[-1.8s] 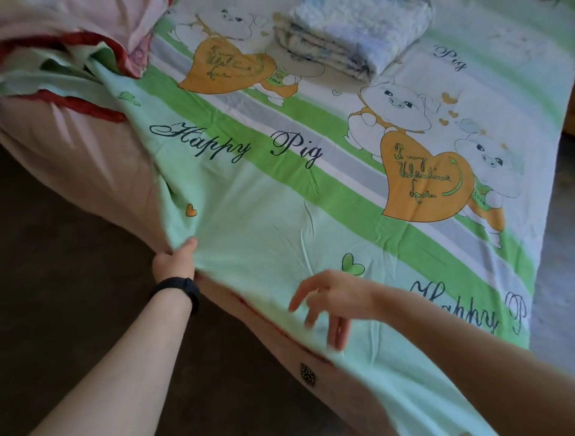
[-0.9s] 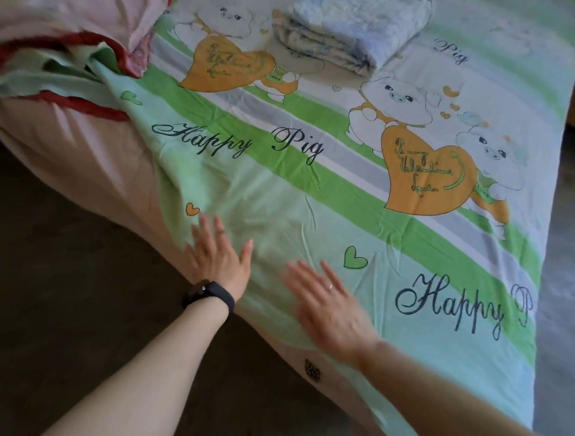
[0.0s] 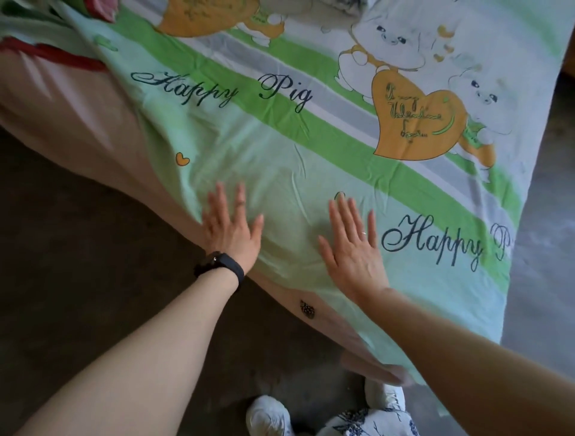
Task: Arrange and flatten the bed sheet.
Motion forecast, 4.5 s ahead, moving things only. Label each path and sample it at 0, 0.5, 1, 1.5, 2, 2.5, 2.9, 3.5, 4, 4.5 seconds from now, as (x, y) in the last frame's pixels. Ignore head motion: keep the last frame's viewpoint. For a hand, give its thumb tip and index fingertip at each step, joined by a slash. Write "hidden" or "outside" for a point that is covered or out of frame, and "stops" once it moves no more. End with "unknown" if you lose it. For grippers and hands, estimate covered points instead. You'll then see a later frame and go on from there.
green and white Happy Pig bed sheet: (328, 130) (322, 125) (257, 52) (258, 57) (250, 57) (218, 44) (212, 45) (203, 17) outside outside
pale pink sheet with black motifs: (72, 112) (72, 112) (72, 112) (72, 112) (72, 112) (72, 112) (72, 112) (72, 112) outside outside
left hand: (260, 212)/(232, 182) (198, 180)/(164, 167) (115, 104)/(124, 113) (124, 36)/(136, 69) (96, 36)/(100, 36) (28, 51)/(25, 56) (16, 62)/(9, 66) (8, 50)/(27, 48) outside outside
right hand: (322, 240)/(333, 201) (254, 243)/(235, 221) (145, 92)/(148, 80) (161, 89)/(154, 82) (129, 92)/(135, 80) (71, 100)/(86, 106) (62, 110)/(73, 111) (51, 32)/(65, 49) outside outside

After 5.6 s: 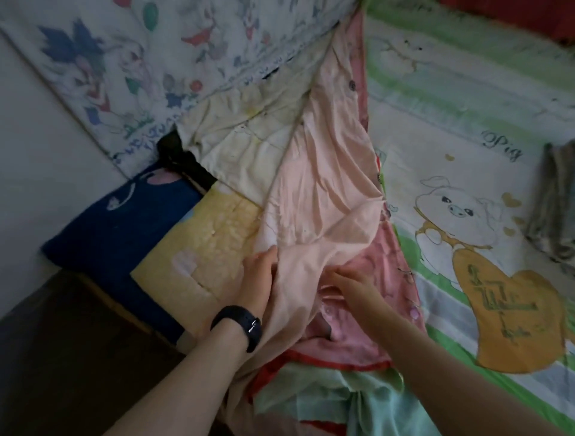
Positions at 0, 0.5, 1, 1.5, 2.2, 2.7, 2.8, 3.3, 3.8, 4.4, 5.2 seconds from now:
pale pink sheet with black motifs: (310, 229) (300, 217) (203, 240) (186, 245) (196, 235) (220, 199) (221, 198) (225, 200) (223, 209) (240, 193) (256, 183)
left hand: (278, 244)/(285, 259) (287, 270)/(282, 259) (62, 247)/(61, 251) (17, 289)/(12, 291) (47, 269)/(44, 261) unknown
right hand: (324, 278)/(315, 276) (313, 213)/(346, 200) (179, 153)/(181, 159) (121, 185)/(125, 176) (123, 200)/(118, 190) (119, 198)/(110, 186) (118, 199)/(109, 188) (121, 201)/(119, 196) (82, 234)/(62, 236) (168, 178)/(161, 164) (217, 105)/(238, 114)

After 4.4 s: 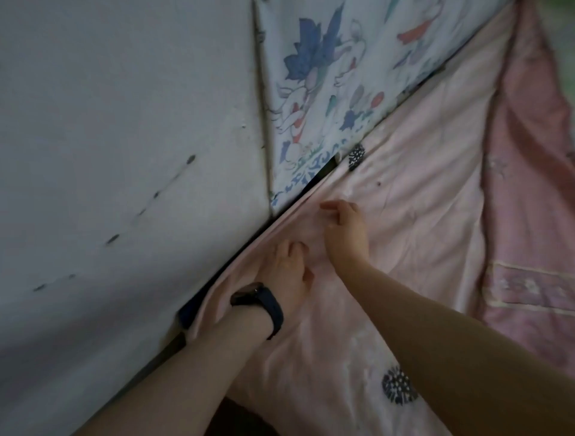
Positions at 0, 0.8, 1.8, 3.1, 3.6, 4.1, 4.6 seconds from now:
pale pink sheet with black motifs: (395, 243) (387, 225) (387, 246) (409, 162) (408, 171) (316, 226) (316, 226)
red and rose floral sheet: (530, 225) (530, 225) (530, 225) (530, 225) (530, 225) outside outside
left hand: (308, 263)/(307, 243) (360, 231)/(342, 198) (396, 190)/(383, 160) (438, 81)/(436, 72) (420, 103)/(426, 84) (511, 180)/(511, 156) outside
right hand: (335, 228)/(321, 205) (376, 122)/(394, 134) (416, 155)/(412, 148) (453, 125)/(468, 102) (468, 123)/(465, 117) (569, 230)/outside outside

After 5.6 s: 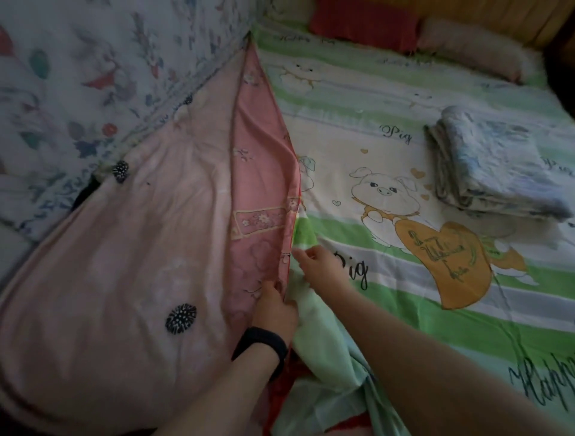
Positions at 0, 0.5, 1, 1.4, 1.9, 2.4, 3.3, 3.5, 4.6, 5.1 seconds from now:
green and white Happy Pig bed sheet: (395, 180) (339, 194) (261, 208) (204, 218) (186, 225) (174, 230) (228, 239) (236, 259) (305, 291) (290, 288)
red and rose floral sheet: (262, 198) (217, 200) (86, 285) (15, 306) outside (1, 296) (1, 284) (1, 284) (1, 284) (256, 403)
left hand: (288, 300)/(286, 288) (194, 310)/(202, 291) (46, 309)/(51, 278) (1, 336)/(9, 302) outside outside (63, 315)/(83, 284) (147, 347)/(168, 316) (240, 370)/(251, 374) (238, 376)/(244, 348)
right hand: (292, 245)/(299, 263) (223, 253)/(231, 247) (92, 248)/(108, 236) (30, 266)/(47, 254) (8, 277)/(29, 248) (35, 299)/(20, 284) (174, 316)/(170, 293) (201, 338)/(195, 320) (327, 379)/(322, 373) outside/(282, 420)

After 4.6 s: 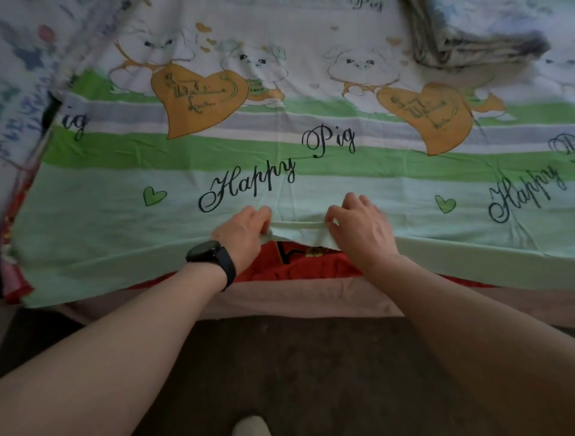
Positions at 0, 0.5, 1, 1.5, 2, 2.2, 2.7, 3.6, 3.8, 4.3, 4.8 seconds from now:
green and white Happy Pig bed sheet: (296, 126) (281, 129) (282, 135) (282, 135) (272, 130) (269, 130) (255, 125) (207, 106) (252, 117) (375, 127) (440, 156)
red and rose floral sheet: (296, 263) (272, 260) (281, 263) (256, 273) (206, 278) stops
left hand: (254, 224)/(265, 224) (254, 233)/(254, 214) (260, 268)/(269, 248) (212, 292)/(219, 284) (146, 254)/(167, 227) (136, 260)/(160, 253) (101, 256)/(113, 210) (42, 217)/(64, 187) (59, 222)/(56, 225) (397, 229)/(405, 221) (452, 262)/(466, 243)
right hand: (332, 215)/(327, 215) (303, 275)/(301, 259) (311, 272)/(308, 260) (296, 289)/(318, 300) (289, 233)/(274, 215) (289, 259)/(275, 255) (228, 219)/(220, 203) (114, 215)/(120, 204) (165, 186)/(163, 179) (456, 231)/(444, 214) (544, 271)/(513, 243)

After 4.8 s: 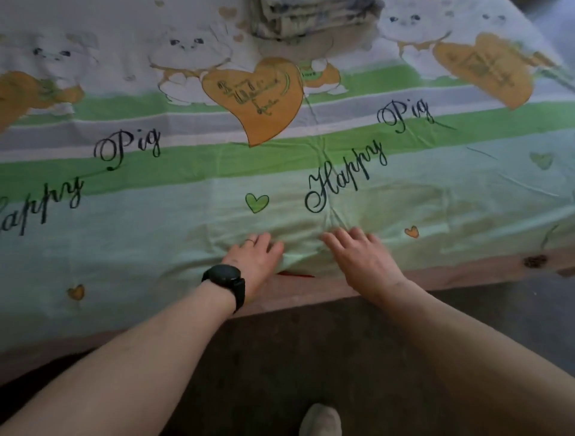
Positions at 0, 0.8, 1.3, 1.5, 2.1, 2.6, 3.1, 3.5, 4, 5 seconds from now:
green and white Happy Pig bed sheet: (270, 144) (296, 98) (308, 60) stops
folded white and blue quilt: (314, 15) (314, 15) (314, 15) (301, 12) (292, 29) (295, 86) (280, 159) (268, 157) (269, 165) (262, 165)
left hand: (262, 267)/(280, 242) (287, 138)/(288, 153) outside/(297, 2) outside outside/(248, 5) (266, 37)/(237, 41) (246, 138)/(222, 153) (217, 88)/(206, 79) (234, 116)/(168, 99) (171, 51)/(96, 20)
right hand: (352, 260)/(324, 234) (355, 140)/(371, 162) outside/(345, 10) outside outside (339, 20)/(350, 39) (328, 108)/(341, 126) (321, 118)/(332, 140) (270, 52)/(282, 20) (301, 102)/(332, 113)

